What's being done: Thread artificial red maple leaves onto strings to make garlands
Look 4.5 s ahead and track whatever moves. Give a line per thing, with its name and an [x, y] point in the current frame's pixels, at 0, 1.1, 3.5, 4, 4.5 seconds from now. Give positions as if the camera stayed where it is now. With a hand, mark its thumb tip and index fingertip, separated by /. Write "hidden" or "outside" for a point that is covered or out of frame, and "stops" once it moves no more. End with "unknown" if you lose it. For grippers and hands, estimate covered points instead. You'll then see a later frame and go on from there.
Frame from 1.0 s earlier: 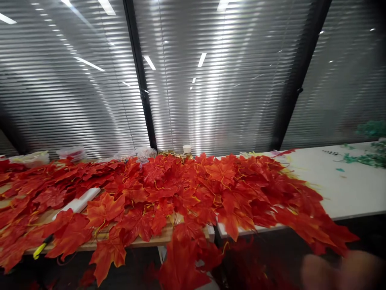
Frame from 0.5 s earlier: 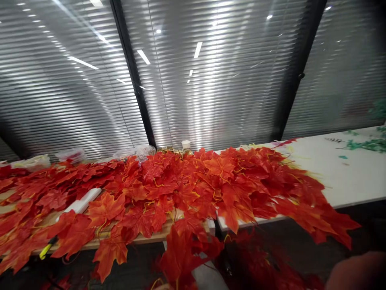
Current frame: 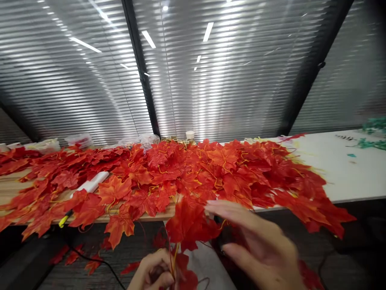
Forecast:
red maple leaf garland: [186, 234] [196, 268] outside [127, 282] outside
left hand: [176, 272]/[174, 280] outside unknown
right hand: [226, 247]/[218, 213] [202, 283]/[198, 255] [168, 274]/[162, 262] [128, 272]/[126, 268] outside

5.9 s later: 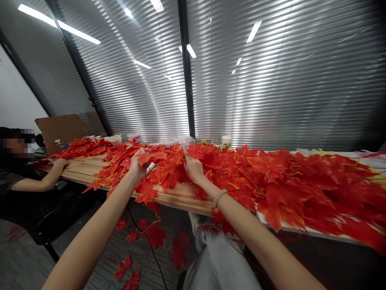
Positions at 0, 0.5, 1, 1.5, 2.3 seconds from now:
red maple leaf garland: [148, 181] [160, 131] [185, 130] [205, 143] [179, 132]
left hand: [148, 147]/[146, 152] [152, 121]/[151, 118] [158, 121]/[158, 120] [178, 144]/[178, 143] unknown
right hand: [188, 163]/[184, 150] [201, 156]/[198, 155] [225, 123]/[225, 126] [238, 120]/[237, 121] [212, 154]/[199, 147]

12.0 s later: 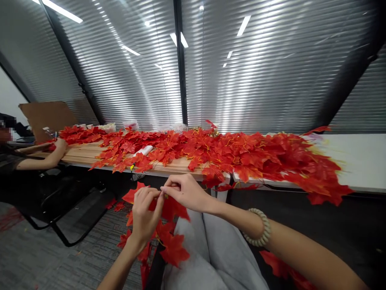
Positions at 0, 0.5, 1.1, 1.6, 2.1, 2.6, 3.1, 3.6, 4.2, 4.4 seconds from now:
red maple leaf garland: [164, 224] [168, 236] [185, 249] [180, 246] [180, 243] [181, 244] [179, 245] stops
left hand: [161, 195]/[162, 198] [166, 216]/[166, 223] [176, 234]/[183, 235] [181, 230]/[185, 233] [176, 222]/[183, 226] [176, 219]/[182, 226] [173, 225]/[178, 233] [174, 229]/[179, 238] [173, 229]/[176, 239] [173, 231]/[174, 241]
right hand: [163, 189]/[166, 195] [173, 209]/[180, 215] [186, 217]/[188, 226] [187, 217]/[188, 224] [186, 220]/[186, 229] [188, 224]/[187, 232] [186, 226]/[189, 236] stops

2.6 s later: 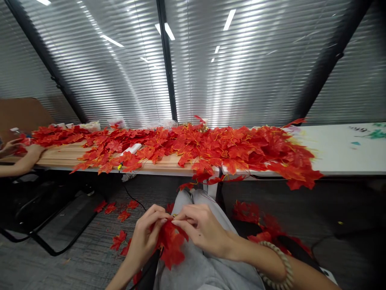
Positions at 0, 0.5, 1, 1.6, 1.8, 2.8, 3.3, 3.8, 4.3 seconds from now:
red maple leaf garland: [170, 242] [168, 243] [169, 242] [167, 243] [167, 243] [172, 251] [172, 246] [171, 251] [174, 269]
left hand: [165, 217]/[171, 223] [162, 223]/[168, 230] [163, 227]/[169, 235] [163, 227]/[166, 236] [163, 229]/[165, 239] [170, 239]/[174, 244] [173, 226]/[173, 237] [174, 228]/[168, 243] [172, 245]/[179, 257]
right hand: [175, 222]/[175, 229] [174, 223]/[178, 232] [177, 224]/[181, 233] [175, 221]/[179, 231] [175, 223]/[180, 231] [179, 214]/[185, 222] [177, 215]/[182, 221] [175, 227]/[184, 240] [176, 237]/[189, 259]

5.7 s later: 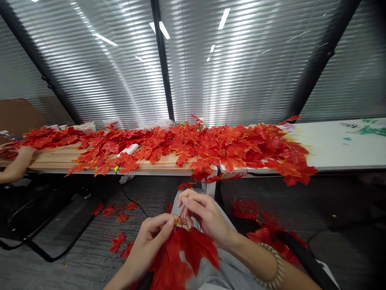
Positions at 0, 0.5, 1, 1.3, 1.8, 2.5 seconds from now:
red maple leaf garland: [180, 255] [164, 241] [166, 221] [174, 231] [170, 229] [150, 225]
left hand: [176, 220]/[187, 225] [162, 198]/[177, 203] [172, 204]/[175, 196] [178, 214]/[175, 211] [180, 214]/[179, 210] [168, 205]/[163, 208]
right hand: [184, 199]/[185, 218] [185, 181]/[191, 200] [189, 202]/[196, 217] [191, 209]/[191, 221] [181, 211]/[178, 214] [184, 202]/[189, 212]

